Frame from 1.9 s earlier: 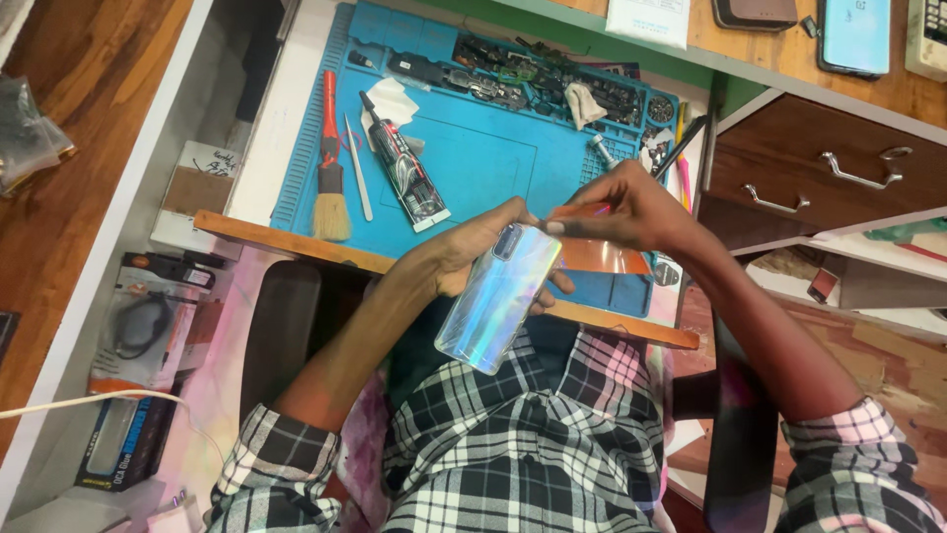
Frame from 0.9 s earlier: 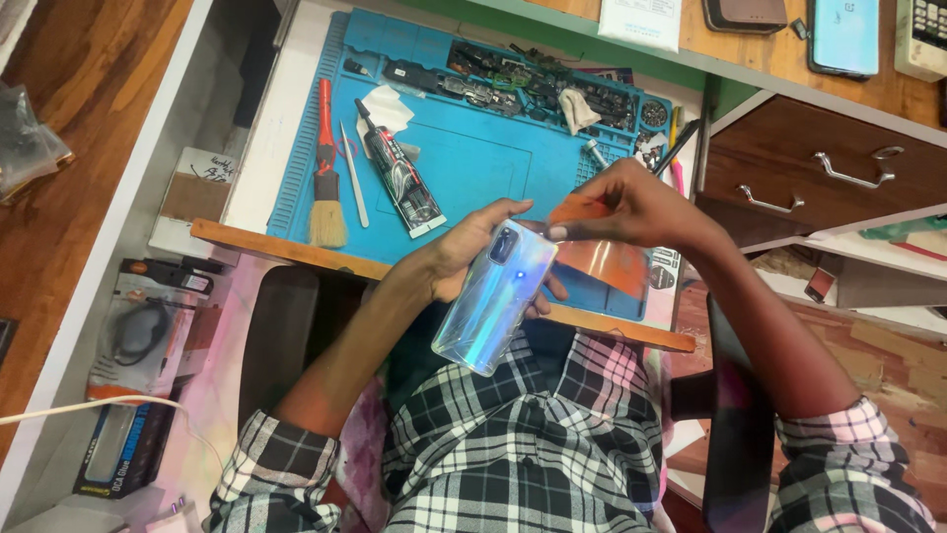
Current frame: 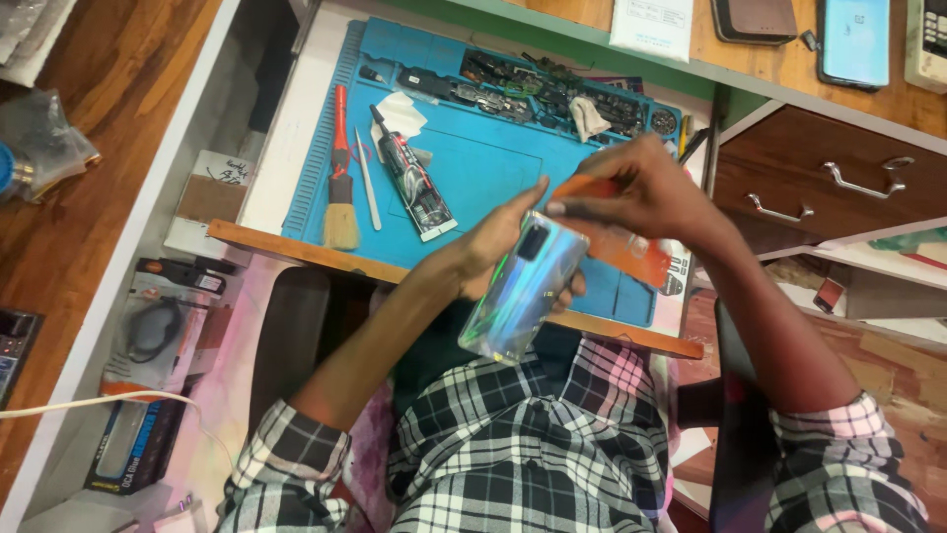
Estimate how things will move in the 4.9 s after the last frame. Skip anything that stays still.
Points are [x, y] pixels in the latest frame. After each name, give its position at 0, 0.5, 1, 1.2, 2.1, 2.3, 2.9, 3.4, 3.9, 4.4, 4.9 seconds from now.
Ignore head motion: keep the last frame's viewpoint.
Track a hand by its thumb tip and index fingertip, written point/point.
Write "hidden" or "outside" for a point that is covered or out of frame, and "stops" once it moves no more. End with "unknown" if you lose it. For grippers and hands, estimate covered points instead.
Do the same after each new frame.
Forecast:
iridescent silver smartphone: [522, 289] [560, 207] [551, 219] [549, 221] [548, 220] [540, 216] [542, 222] [534, 224] [528, 220] [516, 214] [514, 220]
thin orange plastic sheet: [614, 240] [680, 167] [667, 188] [657, 189] [659, 176] [662, 178] [619, 180] [649, 211] [611, 243] [602, 262] [594, 272]
left hand: [539, 172]/[584, 258] [583, 81]/[631, 145] [574, 118]/[605, 195] [573, 118]/[610, 193] [565, 124]/[605, 191] [550, 118]/[612, 174] [572, 152]/[607, 184] [557, 163]/[595, 187] [534, 158]/[565, 181] [514, 150]/[564, 174] [511, 154]/[561, 187]
right hand: [559, 208]/[562, 203] [601, 131]/[601, 113] [597, 168]/[578, 148] [597, 171]/[574, 151] [587, 172]/[562, 154] [607, 166]/[588, 144] [632, 183]/[600, 166] [619, 192]/[607, 174] [583, 200]/[582, 189] [571, 216]/[569, 200] [566, 226]/[564, 212]

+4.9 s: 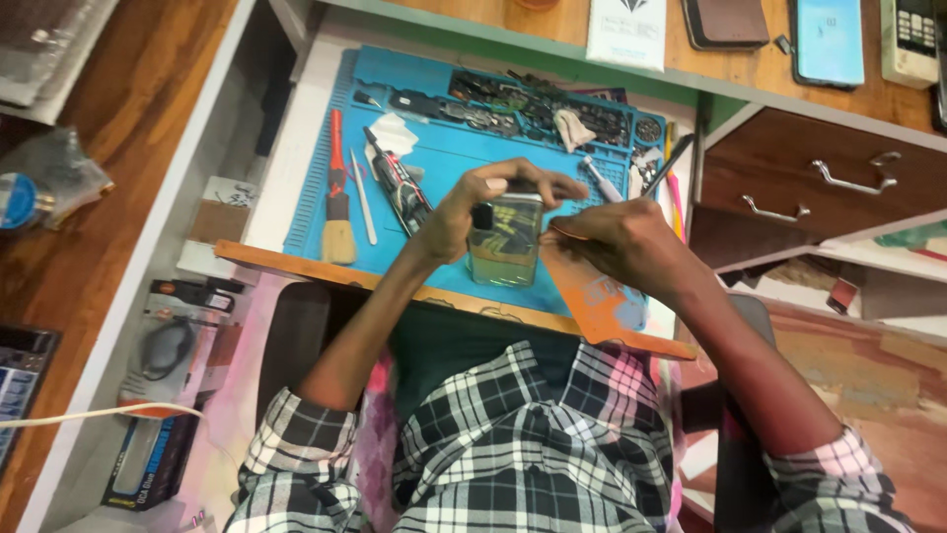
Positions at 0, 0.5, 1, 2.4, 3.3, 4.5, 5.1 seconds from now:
iridescent silver smartphone: [506, 240] [499, 242] [504, 251] [503, 213] [507, 217] [499, 208] [501, 205]
thin orange plastic sheet: [589, 287] [591, 290] [592, 294] [579, 277] [587, 289] [573, 290] [569, 296]
left hand: [498, 178]/[549, 206] [485, 181]/[544, 211] [497, 189]/[547, 214] [530, 171]/[496, 164] [547, 182]/[516, 168] [518, 221]/[509, 163] [526, 218]/[507, 151]
right hand: [559, 244]/[556, 230] [572, 255]/[550, 234] [566, 263]/[547, 243] [540, 245]/[537, 226] [541, 245]/[543, 237] [527, 251]/[538, 240] [527, 247]/[550, 244]

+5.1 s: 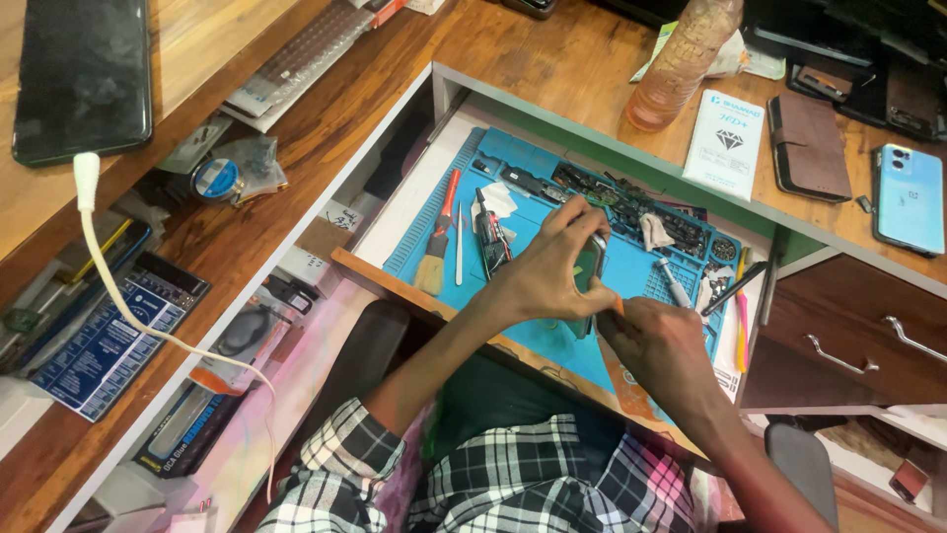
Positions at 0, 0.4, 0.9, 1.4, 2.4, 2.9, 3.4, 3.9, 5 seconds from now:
left hand: [608, 294]/[602, 236] [610, 301]/[607, 231] [611, 288]/[605, 220] [598, 263]/[582, 214] [610, 257]/[591, 219] [607, 251]/[589, 221] [605, 263]/[587, 216] [602, 262]/[582, 215] [597, 260]/[576, 219]
right hand: [599, 322]/[621, 325] [603, 325]/[618, 325] [608, 330]/[610, 317] [607, 311]/[607, 295] [606, 304]/[619, 309] [604, 297]/[613, 305] [607, 293]/[610, 286] [610, 316]/[603, 305] [603, 309]/[600, 294]

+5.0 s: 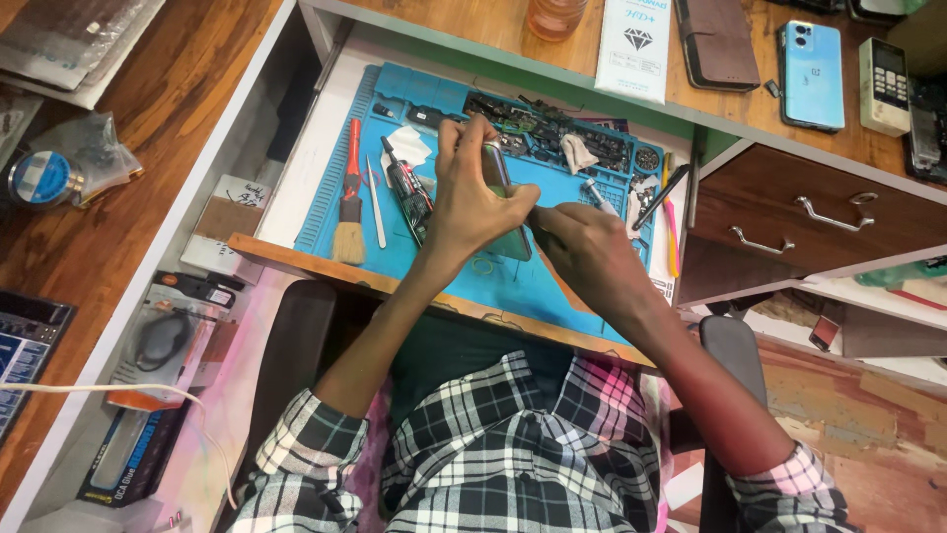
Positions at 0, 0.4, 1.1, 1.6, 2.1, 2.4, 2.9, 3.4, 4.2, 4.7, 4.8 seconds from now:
iridescent silver smartphone: [505, 200] [510, 195] [506, 181] [496, 187] [505, 201] [506, 201] [506, 203] [501, 203] [477, 213] [495, 235] [495, 238]
thin orange plastic sheet: [565, 281] [570, 288] [586, 223] [583, 200] [580, 241] [592, 255] [591, 259] [585, 255] [568, 248] [587, 294] [584, 297]
plastic bottle of amber liquid: [556, 15] [556, 15] [624, 73] [669, 112] [641, 177] [640, 169] [634, 163] [610, 173] [556, 131] stops
left hand: [523, 181]/[493, 138] [527, 183]/[501, 139] [518, 172]/[489, 118] [513, 179]/[489, 132] [503, 168]/[518, 161] [503, 171]/[521, 168] [506, 175]/[519, 172] [503, 172]/[513, 171] [481, 177]/[494, 181] [501, 196]/[522, 199] [483, 182]/[523, 191]

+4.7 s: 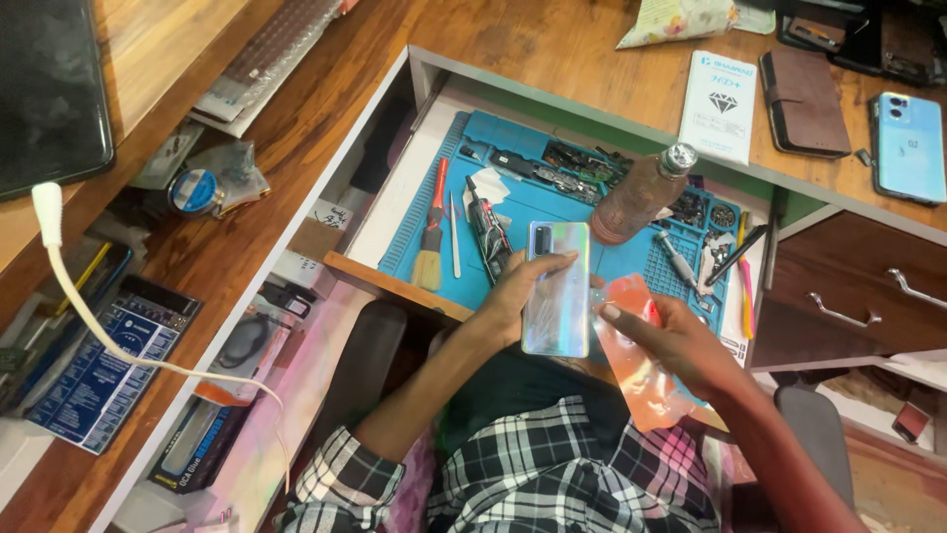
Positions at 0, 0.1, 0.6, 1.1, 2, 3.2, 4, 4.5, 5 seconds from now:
iridescent silver smartphone: [556, 289] [556, 292] [545, 300] [549, 308] [547, 312] [543, 308] stops
thin orange plastic sheet: [644, 357] [640, 360] [626, 362] [630, 374] [636, 390] [635, 398] [632, 401] stops
left hand: [565, 253]/[584, 257] [550, 239]/[587, 250] [517, 228]/[586, 256] stops
right hand: [613, 314]/[609, 328] [611, 312]/[607, 333] [591, 321]/[601, 344] [589, 333]/[606, 359] [585, 345]/[591, 359] [583, 346]/[594, 367] [586, 347]/[602, 369] stops

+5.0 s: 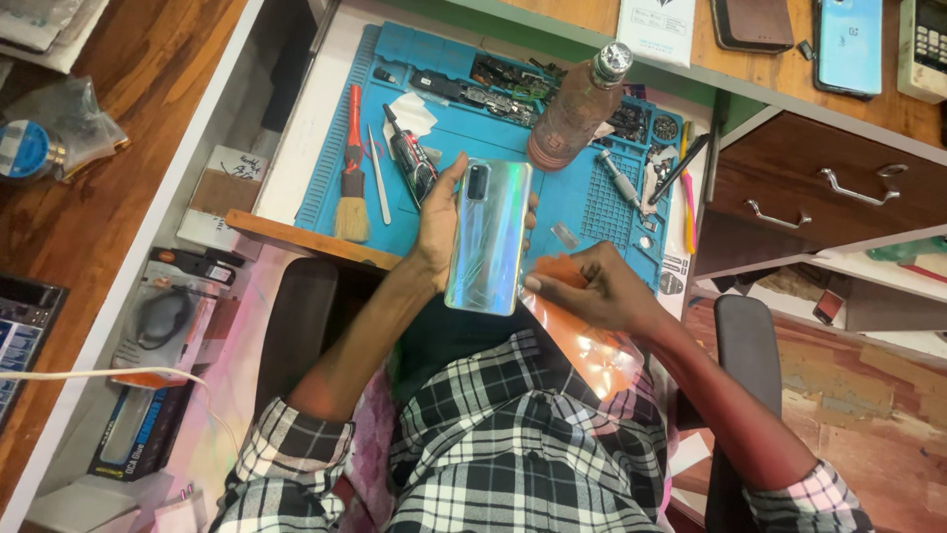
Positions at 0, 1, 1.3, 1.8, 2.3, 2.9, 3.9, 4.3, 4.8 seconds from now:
iridescent silver smartphone: [488, 237] [483, 227] [476, 224] [479, 223] [476, 219] [477, 223] [481, 228] [495, 242] [490, 242]
thin orange plastic sheet: [583, 329] [573, 320] [578, 326] [577, 324] [581, 326] [580, 327] [575, 321] [579, 301] [573, 296]
left hand: [457, 155]/[531, 195] [441, 148]/[514, 175] [431, 149]/[503, 163] [435, 148]/[507, 168] [428, 148]/[500, 159] [429, 148]/[502, 163] [435, 150]/[510, 174] [456, 161]/[528, 191] [453, 157]/[526, 184]
right hand: [534, 282]/[553, 303] [525, 265]/[543, 291] [532, 278]/[543, 295] [533, 274]/[536, 286] [534, 275]/[539, 288] [532, 279]/[533, 283] [525, 268]/[554, 298] [540, 241]/[545, 265] [569, 227]/[554, 242]

